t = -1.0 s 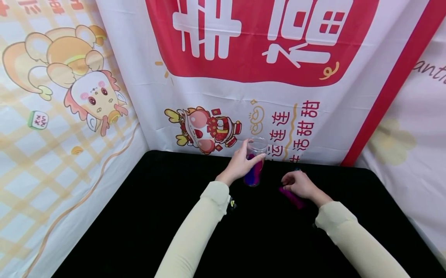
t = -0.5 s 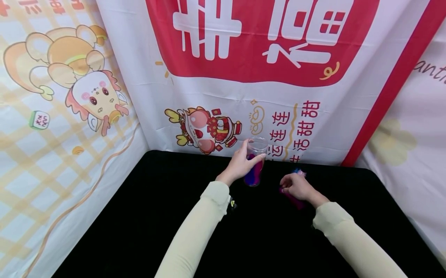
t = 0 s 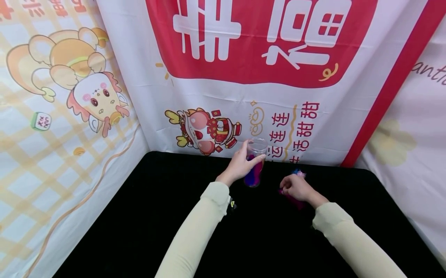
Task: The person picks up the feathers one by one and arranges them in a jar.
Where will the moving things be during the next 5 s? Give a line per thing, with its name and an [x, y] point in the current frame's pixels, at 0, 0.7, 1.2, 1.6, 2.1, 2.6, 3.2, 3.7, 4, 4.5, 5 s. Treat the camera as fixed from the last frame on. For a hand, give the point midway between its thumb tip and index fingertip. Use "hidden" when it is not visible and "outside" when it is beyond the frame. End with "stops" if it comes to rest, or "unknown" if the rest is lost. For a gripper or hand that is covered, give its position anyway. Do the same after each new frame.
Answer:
magenta feather: [294, 201] [294, 201] [294, 201] [294, 202] [291, 198] [287, 198] [288, 199] [288, 200] [289, 201] [287, 199] [281, 192]
right hand: [279, 190] [277, 187] [276, 190] [276, 190] [278, 183] [280, 183] [277, 186] [276, 188] [276, 188] [277, 183] [279, 177]

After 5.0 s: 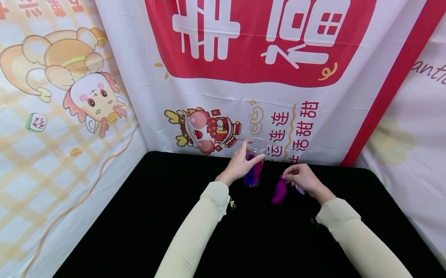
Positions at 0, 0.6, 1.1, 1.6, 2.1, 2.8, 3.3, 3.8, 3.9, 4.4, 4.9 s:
magenta feather: [280, 192] [278, 182] [278, 174] [277, 164] [276, 153] [276, 140] [274, 131] [261, 140] [259, 142] [254, 148] [255, 151]
right hand: [279, 176] [279, 168] [280, 159] [283, 150] [282, 141] [283, 127] [281, 118] [265, 128] [263, 130] [255, 136] [254, 139]

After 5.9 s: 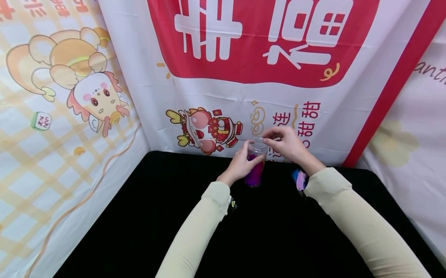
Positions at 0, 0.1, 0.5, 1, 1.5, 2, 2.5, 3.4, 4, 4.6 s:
right hand: [259, 139] [260, 139] [268, 142] [278, 151] [288, 162] [297, 164] [300, 170] stops

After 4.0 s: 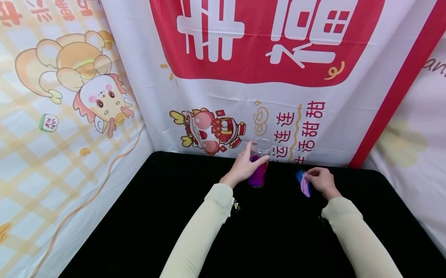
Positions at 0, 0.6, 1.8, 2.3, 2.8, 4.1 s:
light pink feather: [305, 185] [306, 185] [307, 181] [303, 175] [299, 165] [279, 130]
right hand: [302, 175] [303, 173] [308, 168] [304, 161] [302, 151] [287, 119]

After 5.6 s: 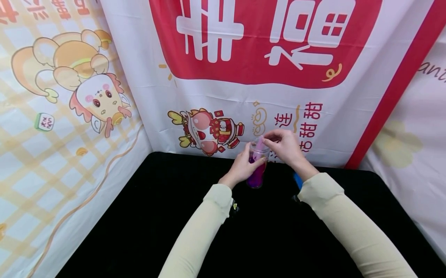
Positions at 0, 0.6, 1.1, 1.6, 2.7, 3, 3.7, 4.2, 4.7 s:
light pink feather: [259, 148] [259, 151] [252, 177] stops
right hand: [259, 138] [260, 139] [266, 137] [277, 145] [293, 162] [295, 168] [294, 174] [293, 177] [291, 179]

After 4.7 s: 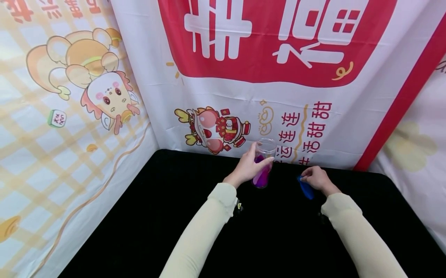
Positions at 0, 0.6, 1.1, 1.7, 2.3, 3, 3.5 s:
bright blue feather: [307, 189] [310, 190] [302, 184] [301, 175] [296, 156] [284, 134] [272, 137]
right hand: [297, 179] [299, 177] [297, 170] [299, 158] [301, 139] [292, 117] [278, 121]

